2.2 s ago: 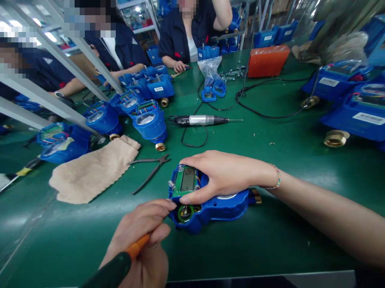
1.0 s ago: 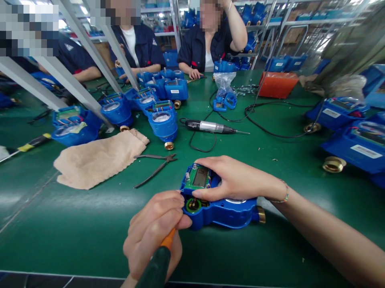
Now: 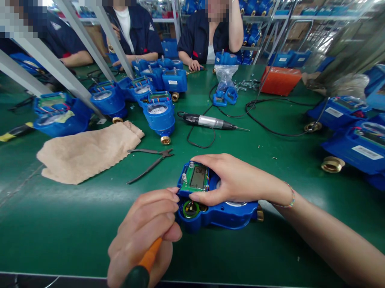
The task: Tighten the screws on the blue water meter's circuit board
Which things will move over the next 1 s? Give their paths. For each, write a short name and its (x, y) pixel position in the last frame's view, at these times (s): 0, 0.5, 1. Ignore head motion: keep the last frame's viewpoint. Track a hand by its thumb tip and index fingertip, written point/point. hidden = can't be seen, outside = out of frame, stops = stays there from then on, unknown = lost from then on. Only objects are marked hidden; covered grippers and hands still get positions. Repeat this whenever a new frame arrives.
green and orange screwdriver: (143, 270) (156, 236) (157, 248)
left hand: (183, 219)/(180, 222) (183, 201)/(185, 215) (180, 202)/(181, 215)

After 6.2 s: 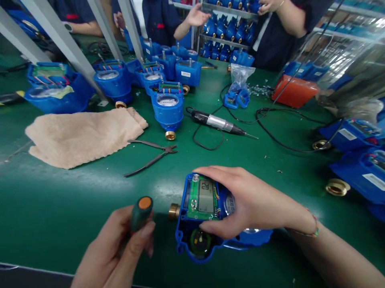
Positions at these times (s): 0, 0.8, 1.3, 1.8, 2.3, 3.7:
blue water meter with exposed circuit board: (220, 218) (237, 214) (251, 214) (251, 211) (241, 209) (233, 213)
green and orange screwdriver: (139, 218) (182, 234) (181, 233) (180, 231) (179, 230) (170, 194)
left hand: (147, 224)/(145, 216) (211, 242)/(185, 219) unknown
right hand: (200, 229)/(190, 178) (242, 224)/(224, 178) (233, 222)/(219, 172) (234, 214)/(219, 168) (235, 212)/(234, 187) (230, 202)/(233, 156)

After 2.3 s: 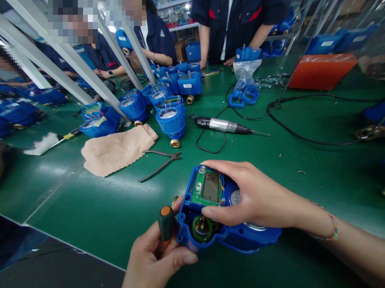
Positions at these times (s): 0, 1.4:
blue water meter with exposed circuit board: (224, 212) (208, 215)
green and orange screwdriver: (166, 229) (156, 195)
left hand: (191, 243)/(181, 207) (181, 209)/(170, 178)
right hand: (201, 212)/(210, 189) (193, 201)/(209, 157)

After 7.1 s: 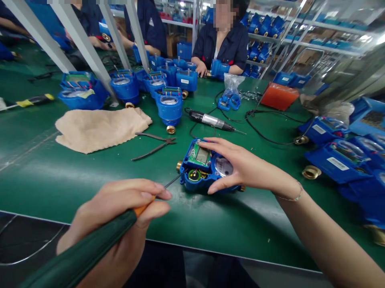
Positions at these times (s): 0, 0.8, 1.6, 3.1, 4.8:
blue water meter with exposed circuit board: (208, 170) (208, 161) (211, 163) (212, 162) (214, 162)
green and orange screwdriver: (117, 227) (168, 202) (160, 181) (159, 181) hidden
left hand: (172, 199)/(162, 200) (192, 177)/(188, 178) (191, 167)/(187, 165) (190, 163)/(194, 170) unknown
right hand: (208, 194)/(199, 142) (202, 177)/(200, 141) (203, 179)/(201, 142) (204, 178)/(202, 142) (206, 177)/(202, 142)

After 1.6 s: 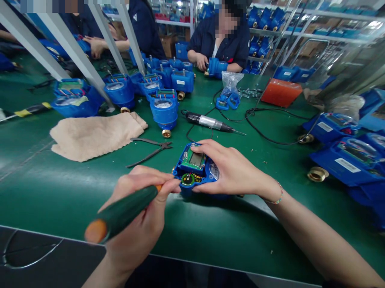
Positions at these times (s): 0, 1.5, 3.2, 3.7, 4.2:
green and orange screwdriver: (137, 202) (135, 203) hidden (107, 201) (153, 229)
left hand: (176, 182)/(170, 181) (175, 178)/(179, 186) unknown

